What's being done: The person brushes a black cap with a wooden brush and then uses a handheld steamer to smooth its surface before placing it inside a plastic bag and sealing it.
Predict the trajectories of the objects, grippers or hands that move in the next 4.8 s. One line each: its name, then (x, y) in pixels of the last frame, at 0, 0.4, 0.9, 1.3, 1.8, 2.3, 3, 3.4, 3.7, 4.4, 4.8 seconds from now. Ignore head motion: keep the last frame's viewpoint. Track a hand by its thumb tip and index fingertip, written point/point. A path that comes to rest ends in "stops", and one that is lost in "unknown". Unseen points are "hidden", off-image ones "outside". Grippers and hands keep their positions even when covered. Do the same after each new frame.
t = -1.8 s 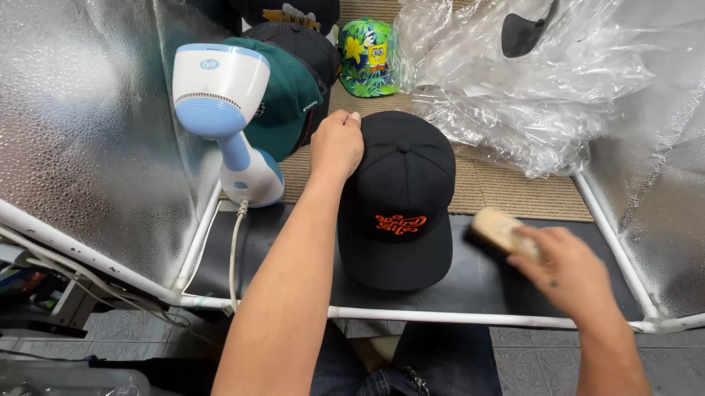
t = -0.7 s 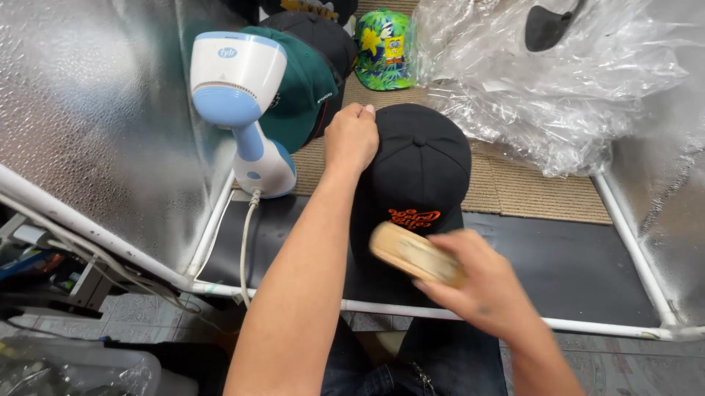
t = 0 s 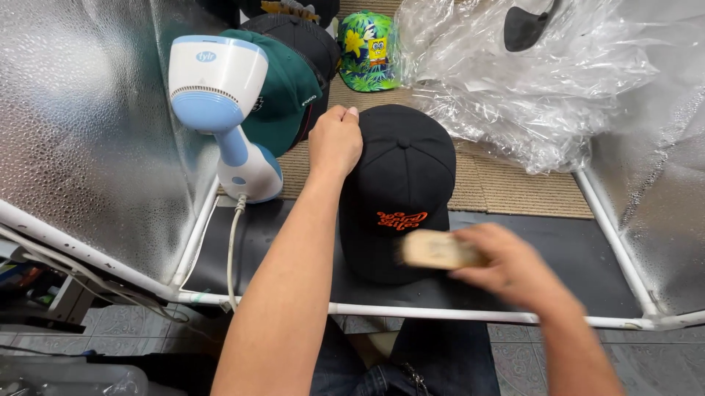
wooden brush: (441, 251) (463, 238) (385, 249) (434, 245) (434, 175) (421, 159) (452, 177) (465, 154) (431, 133) (465, 192) (438, 100)
left hand: (350, 109)/(354, 128) (366, 105)/(367, 106) (365, 113)/(369, 105) stops
right hand: (457, 277)/(453, 238) (474, 262)/(476, 226) (410, 254)/(398, 241) (451, 267)/(454, 239) (441, 203)/(463, 161) (423, 197)/(448, 155) (454, 195)/(471, 168) (473, 159)/(480, 141) (451, 156)/(461, 128) (465, 164)/(460, 175) (452, 117)/(449, 120)

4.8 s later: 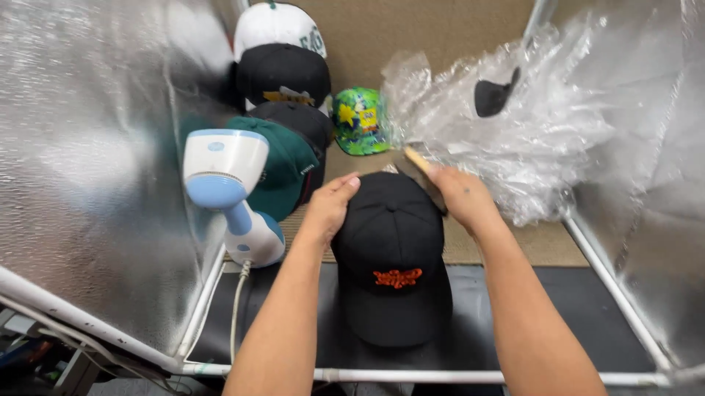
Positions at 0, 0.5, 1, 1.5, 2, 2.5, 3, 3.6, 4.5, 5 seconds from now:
black cap with orange lettering: (392, 255) (395, 265) (376, 261) (378, 252) (381, 249) (379, 251) (379, 258) (381, 254) (392, 258) (402, 260)
wooden brush: (420, 168) (392, 179) (412, 178) (384, 156) (366, 158) (359, 164) (350, 171) (329, 225) (325, 239) (361, 189)
left hand: (360, 181)/(359, 174) (396, 194)/(376, 157) (401, 192)/(402, 178) (374, 170)/(371, 158) (365, 152)/(349, 166) (344, 191)/(335, 196) (347, 175)/(340, 170) (321, 223)/(318, 241) (324, 249)/(322, 246) (371, 208)/(363, 192)
right hand: (433, 184)/(432, 185) (393, 193)/(397, 169) (368, 264)/(379, 233) (366, 262)/(383, 231) (368, 263)/(389, 231) (369, 265)/(388, 233) (369, 270)/(388, 235) (376, 263)/(391, 233) (386, 175)/(386, 172) (407, 177)/(407, 178)

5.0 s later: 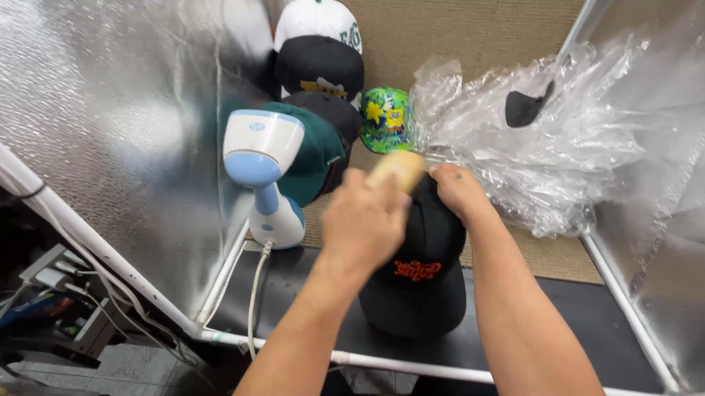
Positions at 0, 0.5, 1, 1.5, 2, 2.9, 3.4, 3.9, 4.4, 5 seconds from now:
black cap with orange lettering: (419, 255) (412, 250) (422, 254) (410, 240) (414, 248) (415, 263) (426, 247) (426, 243) (411, 248) (411, 248)
wooden brush: (393, 178) (339, 186) (376, 211) (431, 281) (368, 245) (403, 218) (415, 173) (436, 164) (461, 183) (468, 246)
left hand: (402, 197)/(394, 182) (338, 200)/(326, 191) (382, 241)/(367, 209) (410, 294)/(404, 262) (356, 265)/(348, 233) (400, 238)/(392, 204) (426, 256)/(420, 231) (427, 256)/(422, 233) (392, 172)/(395, 164) (387, 176)/(393, 168)
right hand: (432, 175)/(430, 176) (434, 168)/(433, 170) (420, 165)/(420, 178) (416, 165)/(420, 178) (419, 170)/(430, 175) (404, 247)/(409, 208) (434, 186)/(430, 172) (449, 162)/(450, 174) (469, 192)/(472, 183) (471, 229)/(471, 226)

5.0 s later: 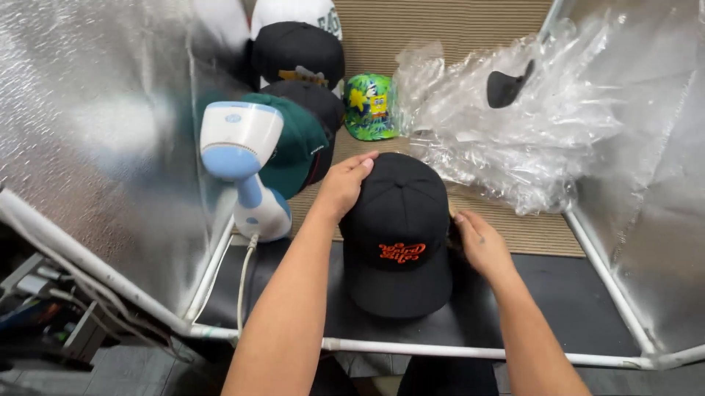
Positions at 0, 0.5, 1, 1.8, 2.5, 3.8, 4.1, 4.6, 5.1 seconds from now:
black cap with orange lettering: (398, 233) (400, 225) (401, 234) (404, 205) (402, 189) stops
wooden brush: (454, 229) (386, 283) (513, 268) (512, 255) stops
white and blue handheld steamer: (243, 176) (243, 176) (243, 176) (243, 176) (243, 176) (243, 176) (243, 176) (249, 170) (264, 159)
left hand: (372, 162)/(378, 154) (373, 161)/(379, 152) (374, 164)/(382, 157) (343, 167)/(348, 167) (371, 188)/(347, 189) (343, 194)/(343, 194) (343, 197)/(343, 201) (264, 196)/(230, 193) (274, 166)/(250, 153)
right hand: (456, 212)/(457, 209) (400, 314)/(404, 289) (527, 277)/(526, 263) (445, 207)/(463, 183) (435, 153)/(427, 146) (447, 158)/(437, 144) (448, 159)/(437, 145) (447, 157)/(438, 144) (446, 146)/(444, 131)

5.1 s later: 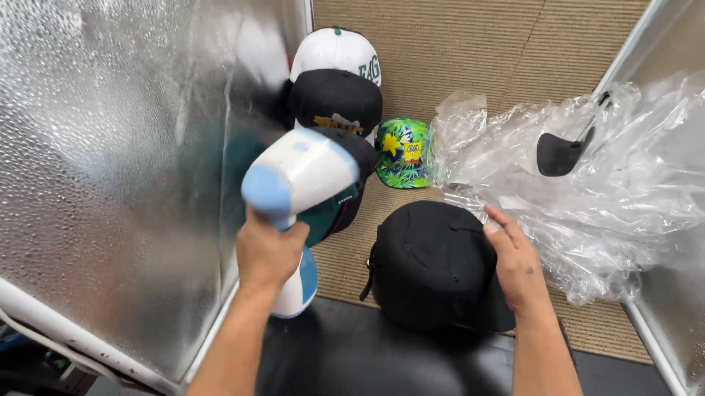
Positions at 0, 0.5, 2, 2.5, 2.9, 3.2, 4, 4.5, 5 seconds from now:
black cap with orange lettering: (436, 265) (434, 268) (431, 265) (436, 270) (433, 265) (431, 268) (443, 286) (447, 318) hidden
white and blue handheld steamer: (286, 220) (369, 183) (389, 157) (404, 156) (364, 166) (358, 168) (351, 221) (396, 238) (421, 236)
left hand: (296, 228)/(272, 209) (359, 192)/(357, 182) (405, 173)/(404, 168) (444, 163)/(431, 146) (380, 167)/(375, 167) (381, 169)/(375, 167) (382, 226)/(384, 206) (448, 241)/(453, 233) (476, 240)/(477, 238)
right hand: (489, 224)/(486, 204) (480, 226)/(470, 216) (484, 233)/(473, 215) (489, 232)/(480, 221) (481, 234)/(472, 218) (484, 234)/(474, 218) (492, 232)/(471, 217) (500, 236)/(473, 227) (502, 239)/(476, 237)

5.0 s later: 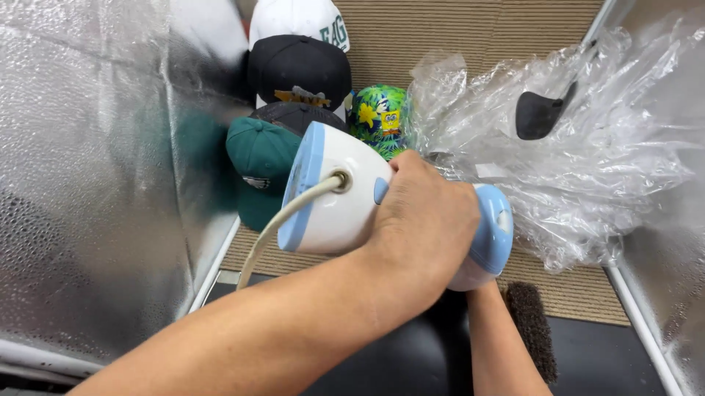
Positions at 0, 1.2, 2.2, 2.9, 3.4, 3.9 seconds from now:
black cap with orange lettering: hidden (446, 250) (405, 244) stops
white and blue handheld steamer: (386, 209) (315, 207) (331, 148) (363, 133) (266, 241) (280, 277)
left hand: (439, 211)/(443, 208) (375, 206)/(381, 206) (353, 143)/(346, 136) (390, 143)/(391, 121) (301, 225)/(280, 216) (309, 241)/(294, 240)
right hand: (476, 206)/(451, 206) (474, 205)/(445, 198) (472, 198)/(442, 191) (474, 204)/(448, 199) (467, 195)/(444, 191) (467, 194)/(448, 192)

